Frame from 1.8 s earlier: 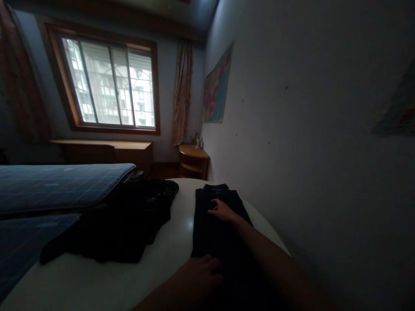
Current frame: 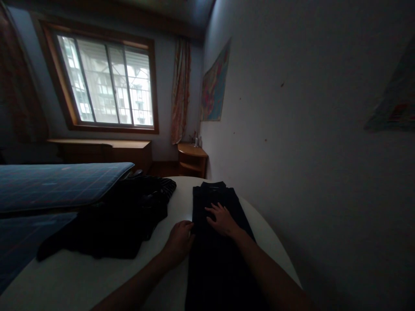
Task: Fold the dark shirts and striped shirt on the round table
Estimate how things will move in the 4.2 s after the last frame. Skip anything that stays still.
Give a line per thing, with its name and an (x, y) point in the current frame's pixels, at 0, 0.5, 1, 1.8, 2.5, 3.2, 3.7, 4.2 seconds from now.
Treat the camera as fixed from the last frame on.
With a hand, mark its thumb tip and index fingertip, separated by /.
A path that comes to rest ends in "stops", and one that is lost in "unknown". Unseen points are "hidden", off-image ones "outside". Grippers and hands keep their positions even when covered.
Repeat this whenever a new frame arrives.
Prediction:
dark navy collared shirt: (217, 242) (204, 236) (203, 236) (204, 250) (204, 249) (205, 252) (203, 251) (202, 250)
left hand: (191, 235)/(196, 226) (180, 221)/(187, 213) (186, 278)/(192, 264) (165, 301)/(188, 299) outside outside outside outside
right hand: (207, 219)/(205, 208) (197, 210)/(198, 201) (195, 209)/(197, 200) (195, 251)/(190, 252) (197, 255)/(192, 256) (197, 256)/(192, 256) (204, 256)/(198, 255) (205, 241)/(202, 227)

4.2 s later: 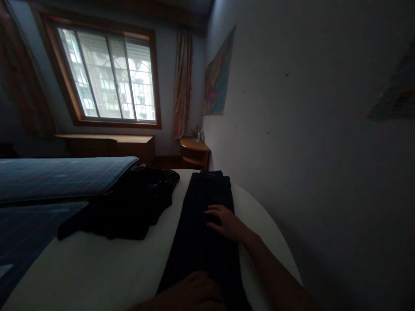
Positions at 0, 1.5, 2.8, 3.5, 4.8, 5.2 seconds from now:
dark navy collared shirt: (205, 233) (200, 215) (201, 227) (205, 222) (207, 241) (207, 241)
left hand: outside/(228, 310) (203, 269)/(217, 253) (217, 276)/(227, 249) (218, 235)/(223, 239) (167, 296)/(177, 304) outside
right hand: (208, 226)/(205, 214) (193, 184)/(201, 179) (213, 223)/(214, 225) (227, 237)/(234, 247) (273, 309)/(251, 287) outside/(242, 288)

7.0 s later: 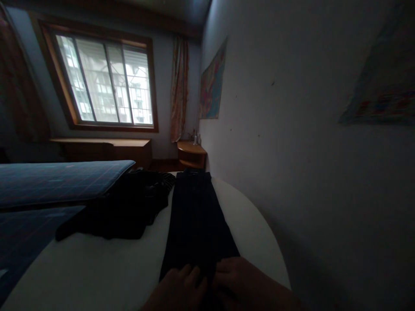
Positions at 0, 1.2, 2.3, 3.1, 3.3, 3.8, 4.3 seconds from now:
left hand: (198, 293)/(201, 285) (198, 289)/(200, 285) (202, 297)/(202, 292) (206, 305)/(206, 296) (208, 304)/(209, 294) (217, 298)/(219, 287) (216, 301)/(218, 290)
right hand: (220, 296)/(216, 296) (220, 301)/(210, 303) (192, 210)/(195, 211) (197, 209)/(197, 206) (204, 213)/(198, 211) (205, 211)/(202, 213) (201, 208)/(203, 206)

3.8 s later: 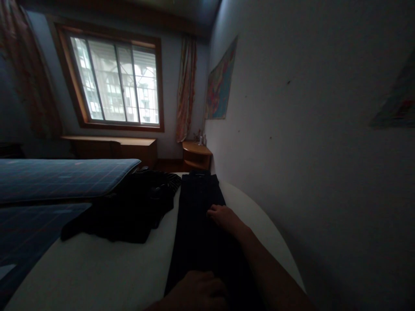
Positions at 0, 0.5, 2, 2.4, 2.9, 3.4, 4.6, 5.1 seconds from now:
dark navy collared shirt: (203, 235) (203, 235) (203, 234) (203, 235) (205, 235) (206, 242) stops
left hand: outside/(228, 305) outside/(228, 308) outside/(233, 295) outside/(233, 310) outside outside outside (179, 258)/(181, 264)
right hand: (212, 217)/(209, 218) (208, 213)/(210, 211) (198, 220)/(200, 207) (197, 223)/(198, 209) (213, 254)/(203, 235) outside outside (254, 266)/(238, 274)

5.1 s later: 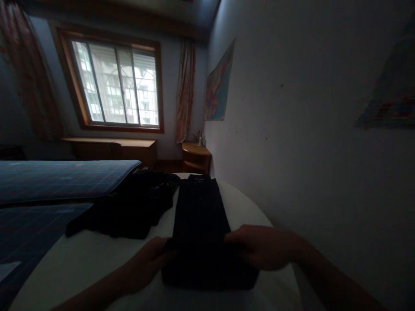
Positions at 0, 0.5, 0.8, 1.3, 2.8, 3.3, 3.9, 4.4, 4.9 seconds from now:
dark navy collared shirt: (203, 233) (202, 220) (201, 218) (200, 215) (197, 248) (198, 244) stops
left hand: (177, 250)/(179, 257) (186, 207)/(186, 207) (185, 208)/(182, 199) (178, 211)/(172, 202) (156, 292)/(165, 262) (176, 201)/(182, 200) (182, 198)/(183, 199) (185, 199)/(187, 199) (181, 197)/(184, 196)
right hand: (245, 255)/(231, 263) (219, 211)/(208, 206) (217, 206)/(207, 197) (222, 205)/(222, 200) outside (215, 213)/(214, 213) (216, 214)/(215, 218) (216, 218)/(214, 220) (216, 221)/(214, 221)

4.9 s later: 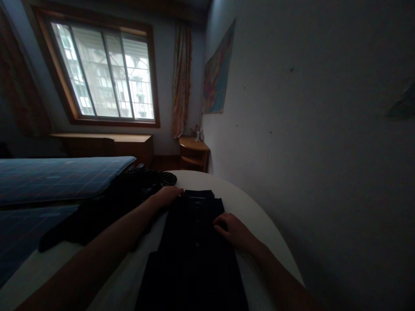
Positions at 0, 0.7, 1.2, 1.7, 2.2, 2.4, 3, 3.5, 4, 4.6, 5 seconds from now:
dark navy collared shirt: (195, 251) (196, 252) (195, 258) (196, 257) (197, 257) (198, 255) (198, 235) (198, 234) (197, 235) (197, 239) (197, 240)
left hand: (177, 198)/(181, 197) (181, 237)/(178, 234) (172, 263)/(178, 255) (172, 273)/(182, 255) (171, 251)/(185, 237) (177, 221)/(187, 214) (183, 196)/(189, 192) (185, 193)/(189, 189) (183, 193)/(187, 187) (171, 219)/(169, 212) (161, 253)/(160, 241)
right hand: (216, 227)/(214, 226) (213, 251)/(216, 244) (222, 274)/(217, 262) (217, 273)/(217, 254) (218, 248)/(219, 249) (216, 221)/(221, 224) (209, 193)/(212, 193) (210, 194)/(209, 188) (211, 192)/(206, 188) (223, 199)/(225, 191) (225, 234)/(228, 224)

